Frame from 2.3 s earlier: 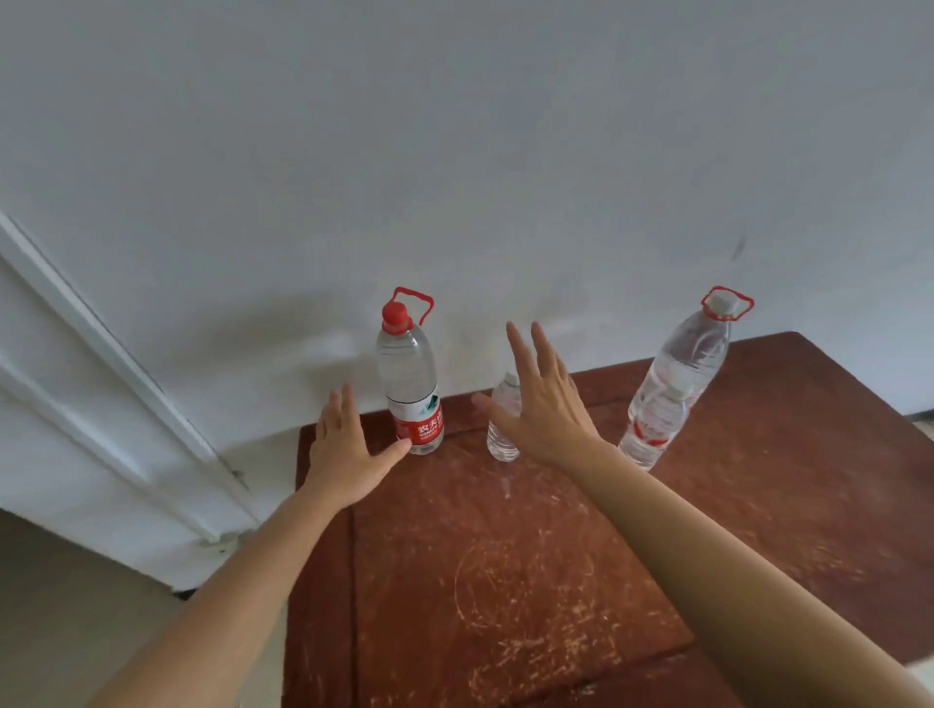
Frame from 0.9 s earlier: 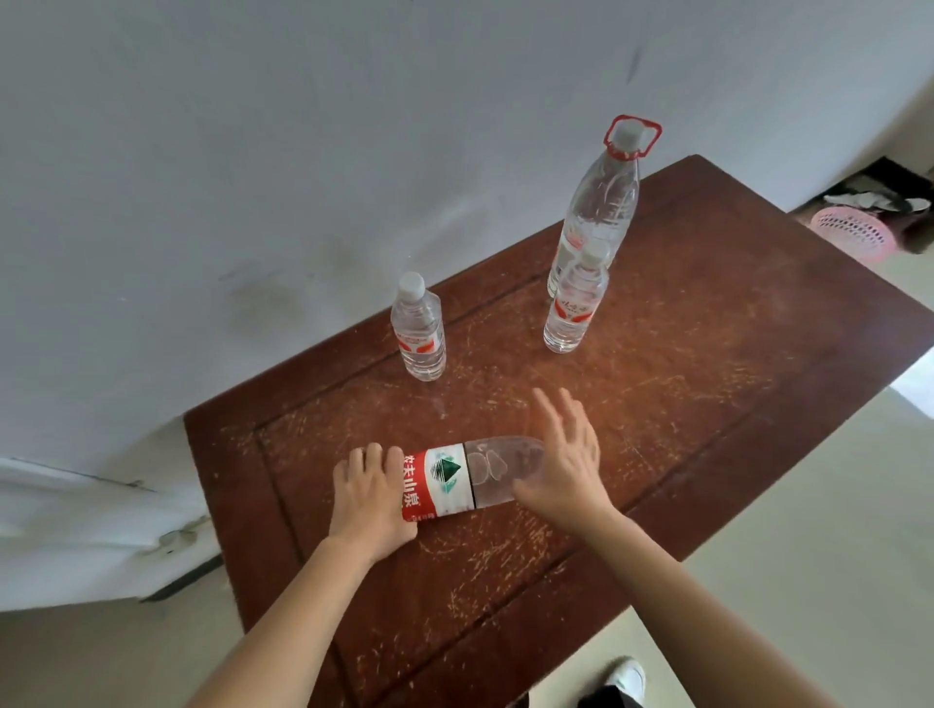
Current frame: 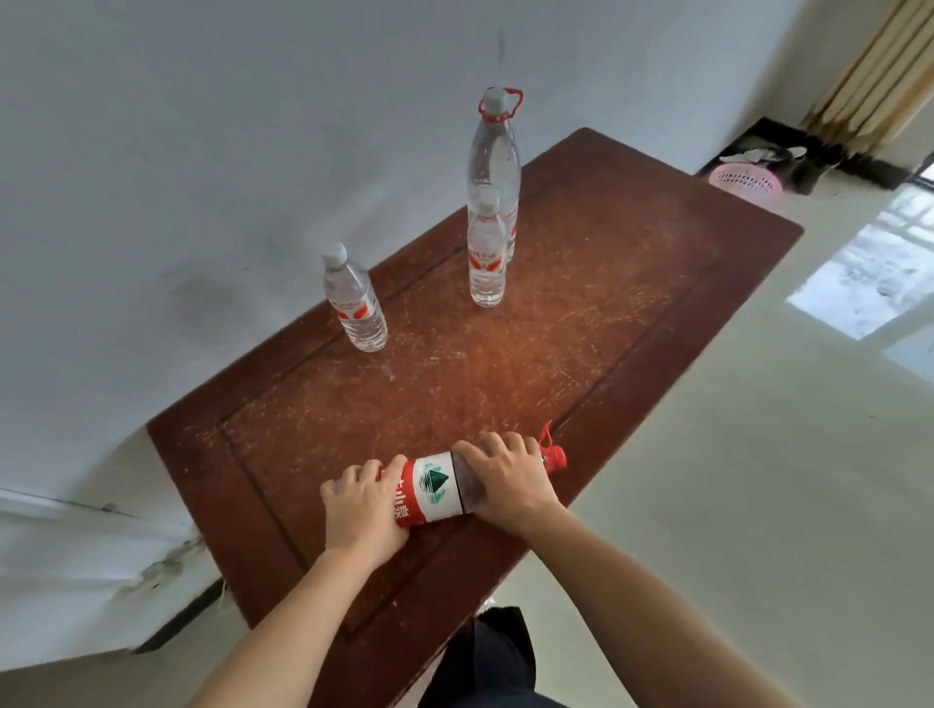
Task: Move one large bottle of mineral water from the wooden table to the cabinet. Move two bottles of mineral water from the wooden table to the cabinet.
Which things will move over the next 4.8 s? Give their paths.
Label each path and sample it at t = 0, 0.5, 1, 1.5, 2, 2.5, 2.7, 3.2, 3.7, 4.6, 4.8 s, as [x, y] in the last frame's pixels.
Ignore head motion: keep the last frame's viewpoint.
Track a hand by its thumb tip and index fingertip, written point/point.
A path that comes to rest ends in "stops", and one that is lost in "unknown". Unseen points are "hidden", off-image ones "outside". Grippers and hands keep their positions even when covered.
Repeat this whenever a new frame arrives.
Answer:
large water bottle with red cap: [445, 485] outside hidden hidden hidden hidden hidden hidden hidden hidden hidden
left hand: [408, 527]/[399, 458] outside unknown
right hand: [464, 494]/[457, 442] outside unknown

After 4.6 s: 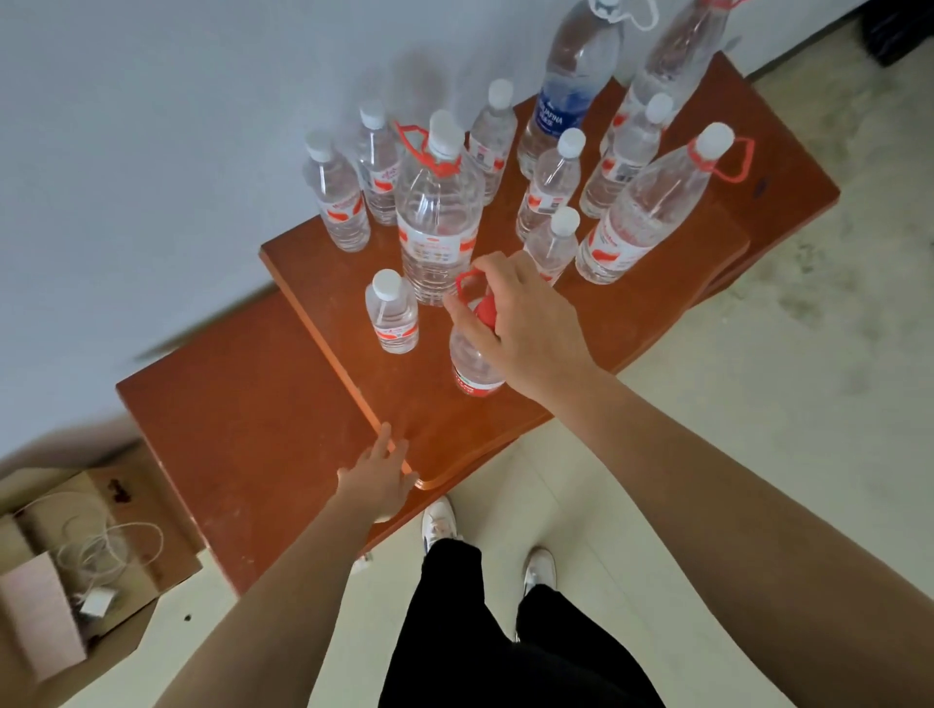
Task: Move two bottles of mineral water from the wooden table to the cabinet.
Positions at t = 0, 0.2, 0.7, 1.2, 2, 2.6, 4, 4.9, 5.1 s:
left hand: [422, 467]/[408, 438] [412, 483]/[400, 450] [472, 413]/[452, 366] outside unknown
right hand: [449, 292]/[475, 262] [449, 286]/[474, 261] [619, 392]/[667, 321] outside unknown

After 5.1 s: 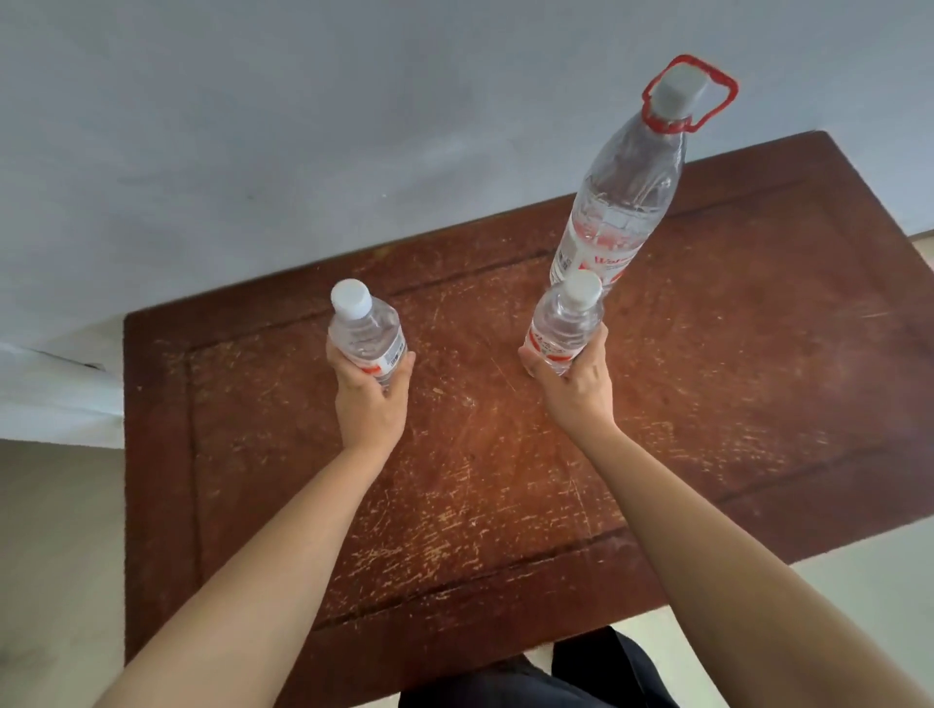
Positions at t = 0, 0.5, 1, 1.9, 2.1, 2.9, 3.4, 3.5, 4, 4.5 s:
small water bottle with white cap: [368, 336] [405, 608] outside hidden hidden hidden hidden hidden hidden hidden
small water bottle with white cap: [563, 326] [599, 483] outside hidden hidden hidden hidden hidden hidden hidden
left hand: [413, 357]/[339, 325] [468, 592]/[384, 622] outside unknown
right hand: [524, 347]/[580, 312] [585, 534]/[599, 453] outside unknown

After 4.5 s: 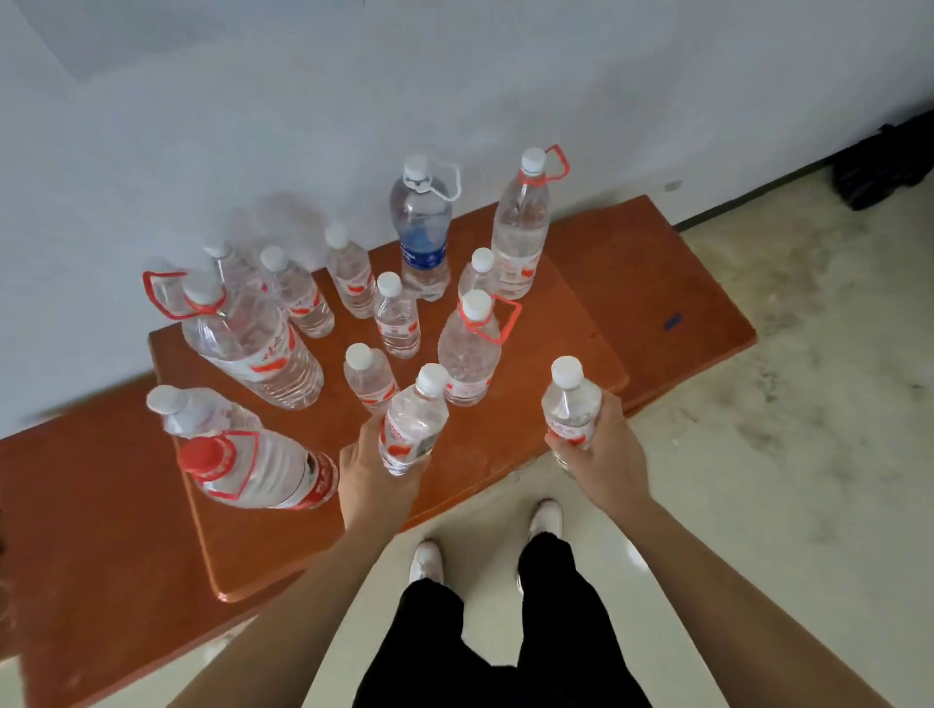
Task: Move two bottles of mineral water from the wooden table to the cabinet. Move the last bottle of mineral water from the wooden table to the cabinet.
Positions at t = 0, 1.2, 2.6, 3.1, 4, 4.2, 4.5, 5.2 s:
small water bottle with white cap: [571, 410] [523, 346] hidden hidden hidden hidden hidden hidden
left hand: [430, 452]/[380, 411] [433, 442]/[383, 430] unknown
right hand: [547, 437]/[583, 397] [510, 372]/[538, 335] unknown

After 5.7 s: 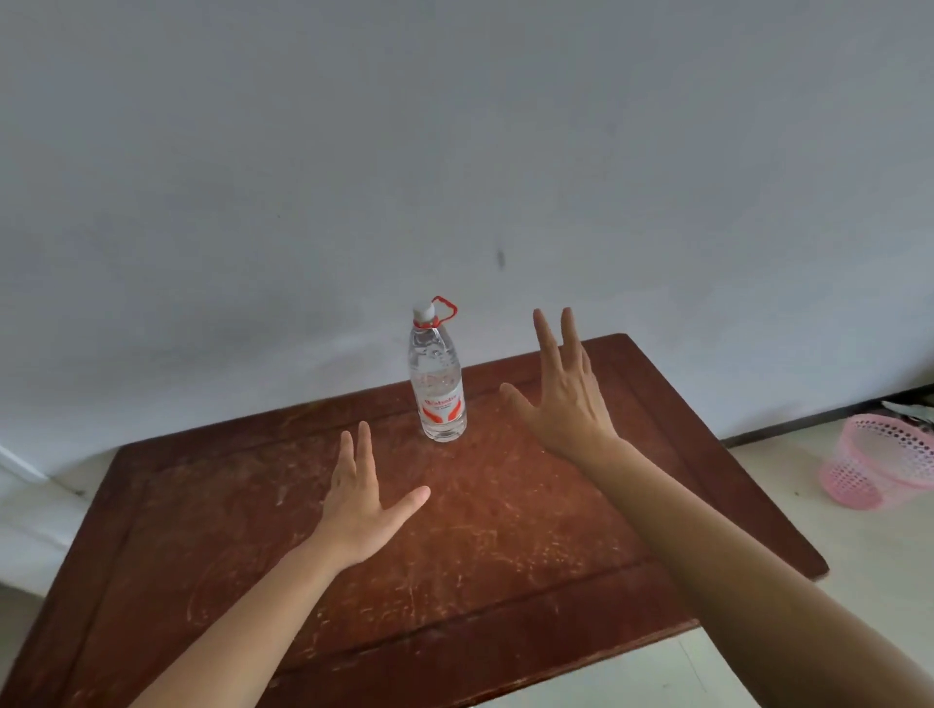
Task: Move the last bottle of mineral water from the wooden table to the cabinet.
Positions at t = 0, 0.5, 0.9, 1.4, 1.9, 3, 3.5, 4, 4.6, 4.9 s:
large water bottle with white cap and red handle: [436, 377] [436, 382] [514, 396] [532, 437] [532, 494] hidden hidden hidden hidden hidden
left hand: [430, 487]/[363, 420] [409, 408]/[356, 356] [492, 418]/[480, 354] [522, 451]/[507, 402] [538, 496]/[510, 443] unknown
right hand: [503, 381]/[543, 308] [424, 326]/[414, 300] [570, 348]/[574, 331] [585, 410]/[598, 362] [567, 486]/[536, 427] unknown

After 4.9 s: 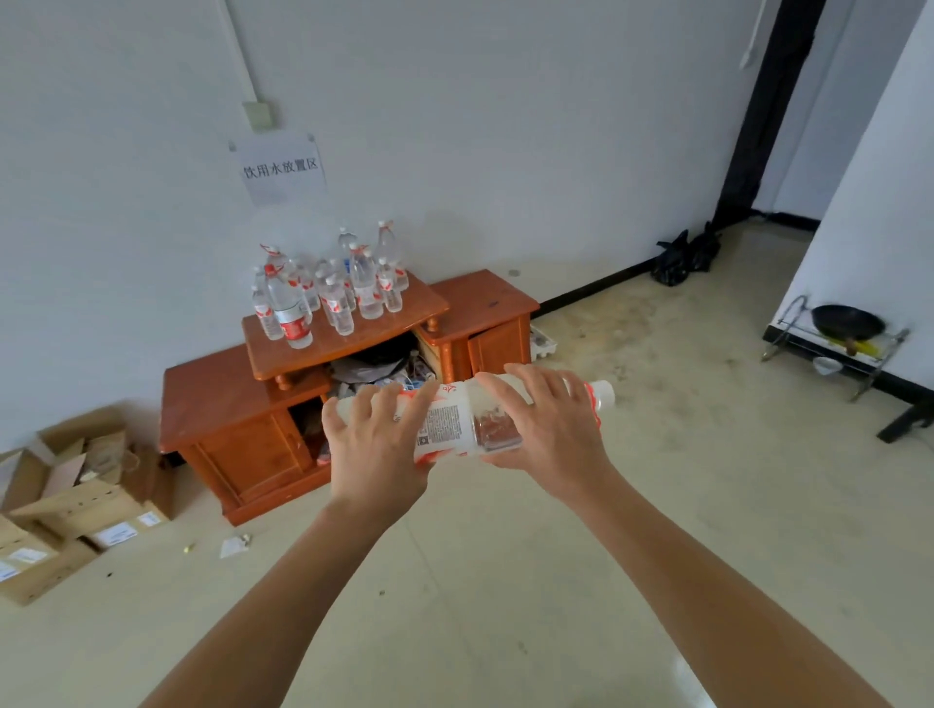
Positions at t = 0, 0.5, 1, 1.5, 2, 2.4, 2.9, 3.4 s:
large water bottle with white cap and red handle: [470, 418] [420, 295] [386, 238] [391, 217] [401, 216] [412, 220] [410, 240] [411, 244]
left hand: [433, 465]/[425, 384] [398, 336]/[389, 281] [375, 270]/[363, 229] [380, 237]/[372, 208] [396, 232]/[382, 215] [415, 238]/[403, 234] [400, 260]/[388, 252] [399, 260]/[388, 253]
right hand: [486, 464]/[490, 378] [434, 323]/[430, 269] [390, 247]/[394, 217] [403, 215]/[416, 194] [410, 187]/[420, 200] [401, 197]/[412, 189] [396, 233]/[404, 227] [400, 239]/[410, 230]

